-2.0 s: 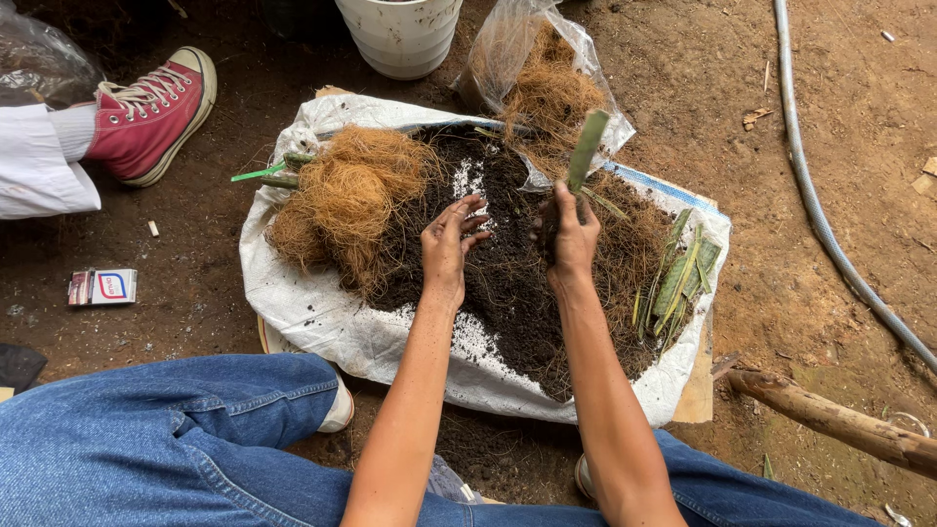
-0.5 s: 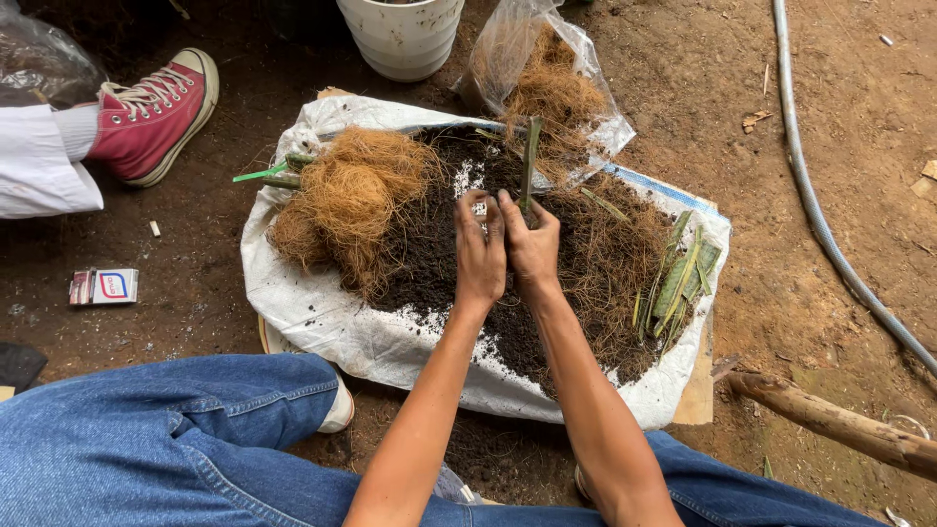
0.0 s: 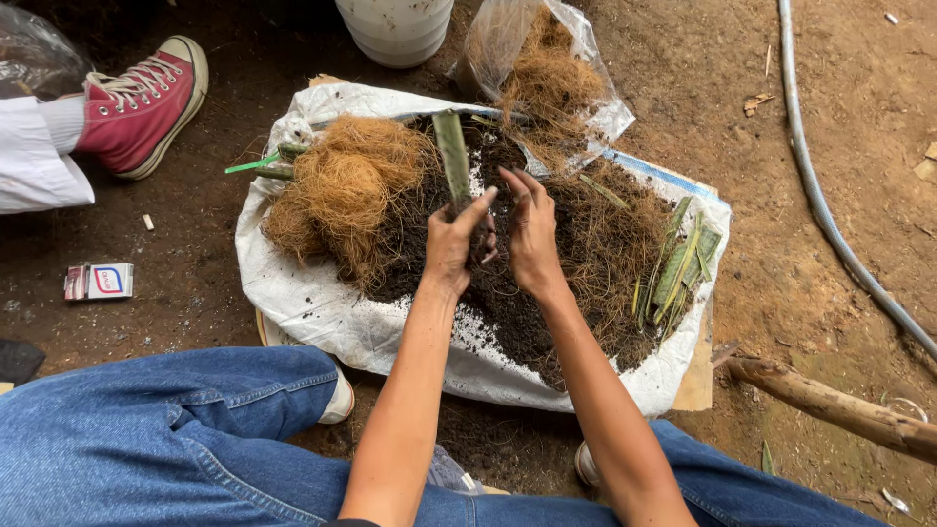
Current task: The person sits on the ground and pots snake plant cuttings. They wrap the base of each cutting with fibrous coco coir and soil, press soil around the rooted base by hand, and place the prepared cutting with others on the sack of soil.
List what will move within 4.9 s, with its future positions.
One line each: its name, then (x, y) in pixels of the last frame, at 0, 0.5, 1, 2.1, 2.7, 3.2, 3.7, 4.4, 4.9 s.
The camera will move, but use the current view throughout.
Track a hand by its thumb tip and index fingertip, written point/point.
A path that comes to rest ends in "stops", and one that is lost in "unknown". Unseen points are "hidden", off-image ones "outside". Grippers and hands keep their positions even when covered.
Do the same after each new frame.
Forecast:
snake plant cutting with soil ball: (461, 202) (442, 192) (436, 196) (489, 238) (458, 199) (477, 196) (476, 204) (459, 194) (506, 187)
left hand: (487, 200)/(486, 212) (441, 185)/(451, 183) (441, 185)/(453, 175) (462, 189)/(497, 193) (485, 199)/(490, 210) (418, 205)/(423, 180) (410, 205)/(413, 179) (468, 184)/(479, 176) (510, 208)/(529, 207)
right hand: (529, 203)/(504, 176) (437, 279)/(464, 228) (469, 273)/(454, 240) (527, 198)/(494, 223) (473, 199)/(481, 167) (469, 208)/(458, 220) (468, 216)/(454, 227) (506, 200)/(488, 151) (539, 196)/(520, 160)

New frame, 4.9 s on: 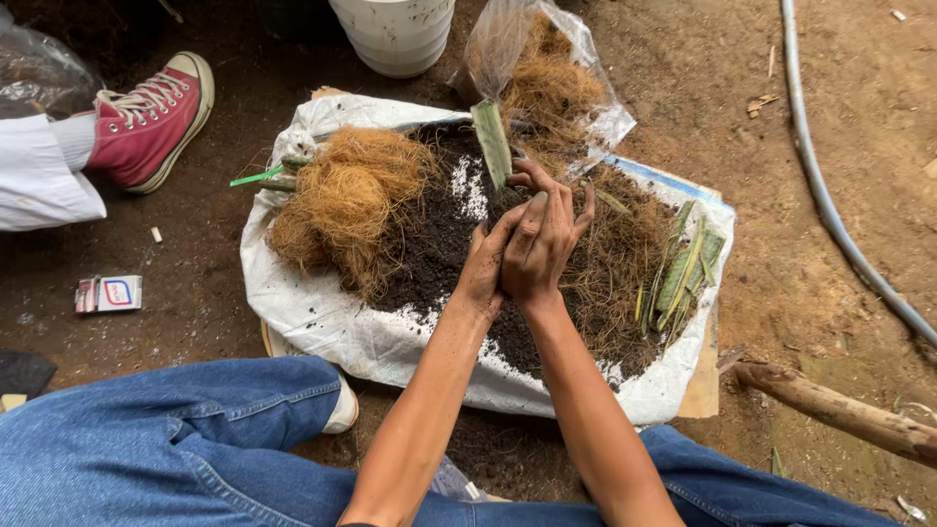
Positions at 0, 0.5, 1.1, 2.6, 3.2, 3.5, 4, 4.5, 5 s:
snake plant cutting with soil ball: (507, 195) (496, 194) (518, 207) (517, 213) (502, 217) (550, 203) (488, 198) (458, 209) (505, 212)
left hand: (511, 215)/(531, 213) (525, 213)/(472, 174) (475, 190)/(458, 158) (441, 201)/(477, 176) (419, 203)/(446, 189) (420, 195)/(441, 177) (516, 194)/(496, 172) (482, 202)/(482, 214) (458, 211)/(432, 187)
right hand: (538, 204)/(519, 167) (537, 182)/(496, 180) (513, 207)/(487, 215) (494, 203)/(492, 214) (480, 215)/(478, 224) (554, 180)/(546, 191) (550, 193)/(486, 189) (532, 178)/(535, 157) (484, 209)/(474, 225)

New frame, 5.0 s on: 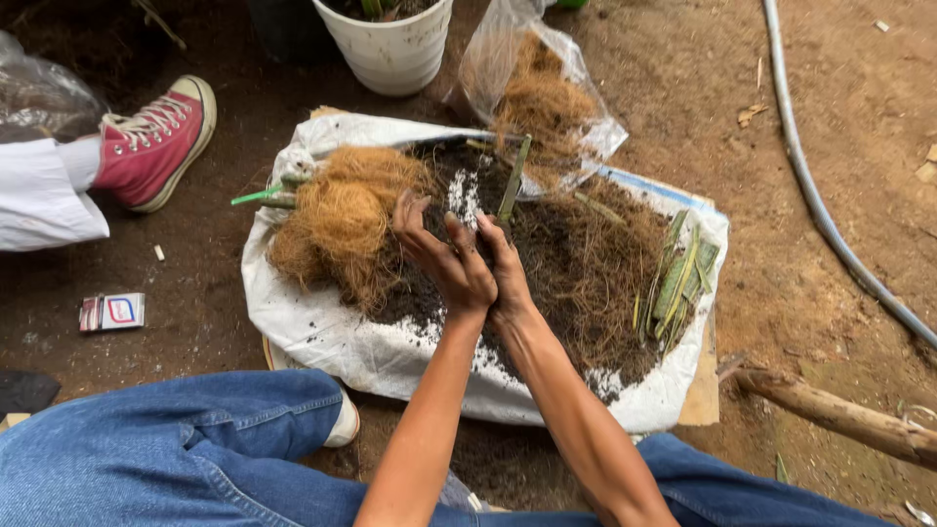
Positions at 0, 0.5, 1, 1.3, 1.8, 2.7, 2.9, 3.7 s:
snake plant cutting with soil ball: (501, 224) (496, 223) (441, 207) (402, 205) (403, 221) (481, 238) (492, 242) (464, 221)
left hand: (453, 224)/(428, 201) (447, 213)/(438, 196) (467, 195)/(463, 207) (417, 197)/(422, 194) (396, 207)/(414, 205) (467, 217)/(495, 212) (474, 212)/(512, 208) (483, 216)/(493, 214)
right hand: (481, 221)/(471, 238) (482, 220)/(471, 229) (516, 201)/(503, 174) (436, 300)/(468, 249) (437, 236)/(445, 198) (552, 185)/(528, 222) (572, 205)/(528, 236) (512, 196)/(505, 188)

